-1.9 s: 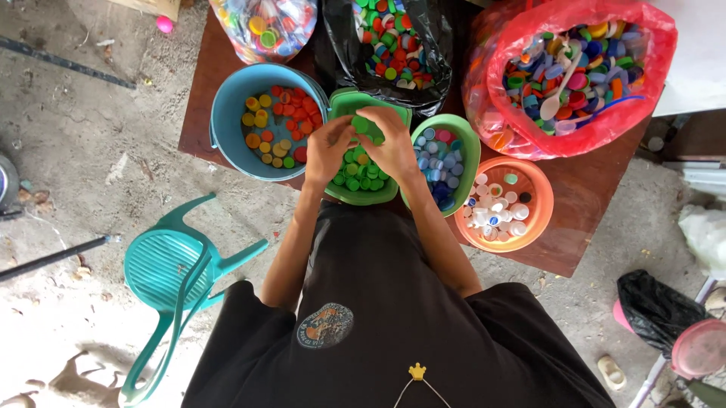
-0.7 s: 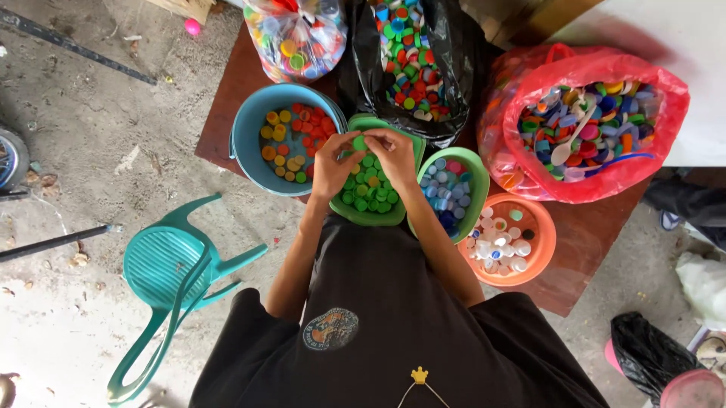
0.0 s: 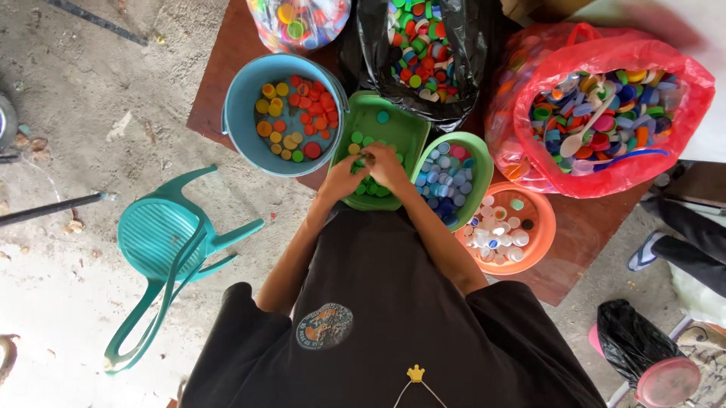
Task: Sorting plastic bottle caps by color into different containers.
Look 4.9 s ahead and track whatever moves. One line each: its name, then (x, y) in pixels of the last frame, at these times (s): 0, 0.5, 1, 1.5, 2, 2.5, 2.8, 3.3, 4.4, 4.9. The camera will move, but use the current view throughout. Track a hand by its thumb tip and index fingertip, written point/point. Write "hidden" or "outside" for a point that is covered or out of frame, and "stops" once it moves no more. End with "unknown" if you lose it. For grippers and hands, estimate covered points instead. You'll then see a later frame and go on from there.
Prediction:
green bottle cap: hidden hidden hidden hidden (428, 54) (408, 52) (401, 69) (410, 90) (393, 158) (407, 154)
left hand: (368, 169)/(361, 154) (386, 139)/(381, 116) (409, 65)/(413, 40) (412, 70)/(416, 48) (415, 65)/(422, 46) (410, 68)/(409, 40) (398, 86)/(398, 56) (407, 103)/(407, 80) (397, 162)/(393, 151) (403, 159)/(403, 145)
right hand: (366, 159)/(361, 152) (385, 125)/(385, 114) (427, 68)/(443, 37) (424, 66)/(428, 46) (426, 60)/(435, 46) (408, 61)/(416, 40) (397, 83)/(408, 54) (414, 92)/(421, 80) (398, 162)/(397, 151) (409, 163)/(413, 152)

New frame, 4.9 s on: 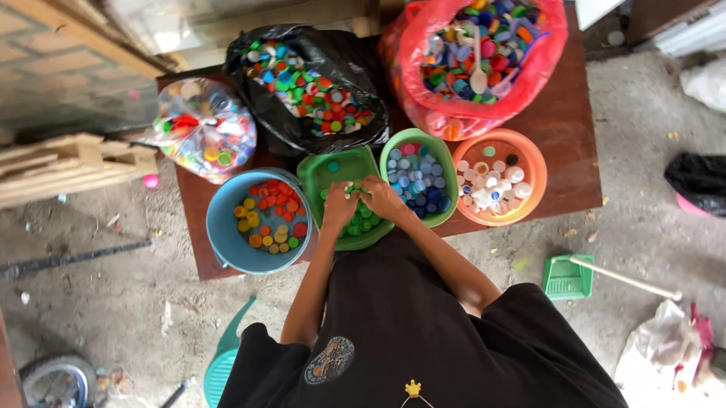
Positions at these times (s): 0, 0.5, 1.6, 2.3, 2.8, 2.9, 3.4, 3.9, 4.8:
light blue bottle cap: hidden hidden (453, 60) (456, 84) (453, 109) (454, 116) (460, 135) stops
left hand: (358, 194)/(351, 183) (401, 157)/(402, 144) (443, 67)/(447, 53) (462, 96)/(464, 70) (452, 120)/(459, 94) (455, 128)/(460, 102) (475, 175)/(465, 125) (468, 166)/(466, 120) (461, 165)/(462, 123)
right hand: (361, 195)/(357, 184) (414, 159)/(415, 148) (450, 69)/(461, 41) (463, 79)/(461, 68) (462, 110)/(460, 92) (463, 119)/(460, 103) (466, 136)/(461, 127) (460, 143)/(462, 132) (458, 141)/(460, 128)

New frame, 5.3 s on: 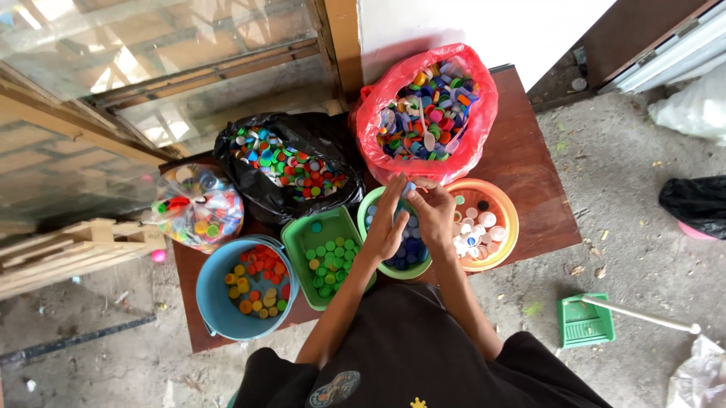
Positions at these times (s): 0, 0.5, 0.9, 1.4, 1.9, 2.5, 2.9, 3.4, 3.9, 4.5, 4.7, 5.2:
light blue bottle cap: (408, 189) (414, 191) (414, 195) (404, 192) (396, 189) (392, 188) (395, 198) (399, 196) stops
left hand: (409, 213)/(404, 179) (409, 207)/(412, 181) (411, 211)/(412, 181) (410, 201)/(402, 179) (406, 195)/(392, 179) (404, 197)/(389, 176) (408, 203)/(385, 195) (397, 206)/(393, 185) (393, 201)/(391, 195) (396, 201)/(395, 195) (396, 198)/(395, 192) (403, 203)/(396, 184)
right hand: (410, 193)/(412, 183) (416, 195)/(420, 183) (416, 197)/(418, 187) (418, 191)/(408, 182) (419, 202)/(406, 182) (431, 203)/(397, 175) (410, 202)/(393, 185) (393, 207)/(399, 184) (409, 196)/(408, 180) (416, 196)/(411, 183) stops

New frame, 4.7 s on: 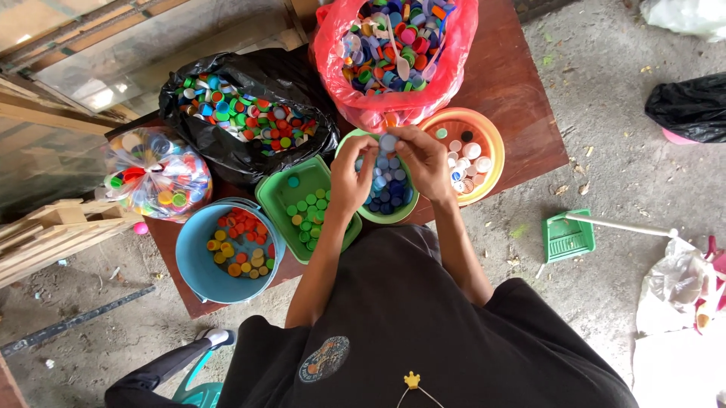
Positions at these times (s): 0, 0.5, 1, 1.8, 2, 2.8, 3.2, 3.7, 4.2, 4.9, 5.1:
light blue bottle cap: (388, 143) (384, 142) (378, 140) (377, 148) (377, 148) (375, 151) (375, 156) (389, 146) (373, 177) (373, 178) hidden
left hand: (376, 148)/(374, 142) (384, 153)/(376, 133) (375, 150)/(370, 131) (372, 154)/(375, 137) (373, 153)/(377, 136) (375, 157)/(374, 139) (374, 163)/(371, 146) (382, 169)/(379, 150) (370, 184)/(367, 170) (374, 187)/(363, 161) (374, 174)/(365, 148)
right hand: (398, 143)/(390, 130) (393, 145)/(391, 133) (392, 150)/(391, 142) (389, 146)/(387, 141) (389, 145)/(387, 140) (388, 157)/(387, 149) (383, 170)/(380, 147) (387, 158)/(394, 139) (382, 185)/(381, 169) (376, 188)/(374, 168) (378, 176)/(374, 158)

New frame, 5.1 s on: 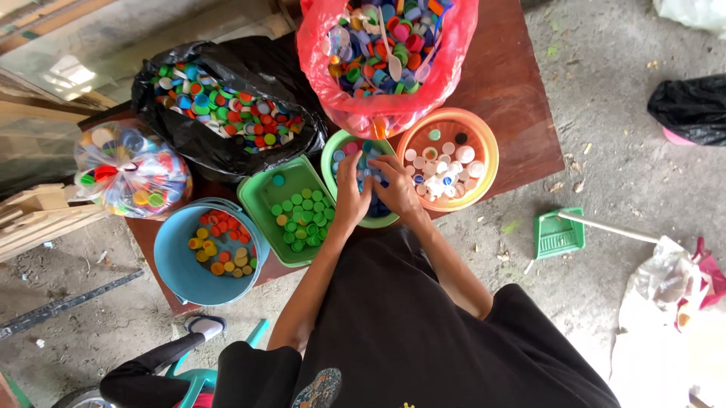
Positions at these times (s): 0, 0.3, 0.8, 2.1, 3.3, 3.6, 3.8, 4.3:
light blue bottle cap: hidden hidden hidden (399, 94) (368, 135) (375, 147) (376, 152) (381, 155)
left hand: (369, 177)/(360, 151) (369, 146)/(362, 122) (362, 78)/(359, 52) (402, 111)/(398, 83) (373, 148)/(360, 125) (366, 155)/(371, 142) (368, 160)/(370, 142) (381, 160)/(378, 141)
right hand: (373, 179)/(370, 161) (378, 141)/(380, 122) (368, 60)/(371, 36) (394, 108)/(398, 84) (365, 155)/(374, 125) (365, 160)/(375, 136) (368, 158)/(382, 145) (374, 158)/(389, 149)

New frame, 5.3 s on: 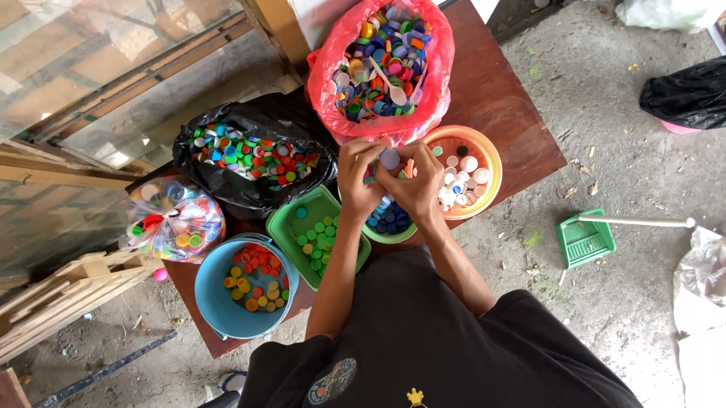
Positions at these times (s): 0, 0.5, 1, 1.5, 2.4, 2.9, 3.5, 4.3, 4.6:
light blue bottle cap: (389, 159) (383, 157) (378, 152) (376, 158) (392, 155) (382, 155) (380, 148) (383, 175) (370, 189)
left hand: (393, 164)/(384, 145) (395, 160)/(380, 140) (385, 156)/(375, 137) (385, 158)/(372, 141) (394, 165)/(384, 146) (388, 161)/(374, 147) (383, 159)/(371, 138) (378, 174)/(376, 168) (370, 196)/(365, 187)
right hand: (384, 161)/(396, 152) (377, 161)/(389, 151) (369, 159)/(385, 144) (365, 161)/(375, 149) (381, 161)/(374, 165) (370, 167)/(381, 155) (370, 158)/(378, 146) (384, 184)/(383, 166) (371, 196)/(370, 181)

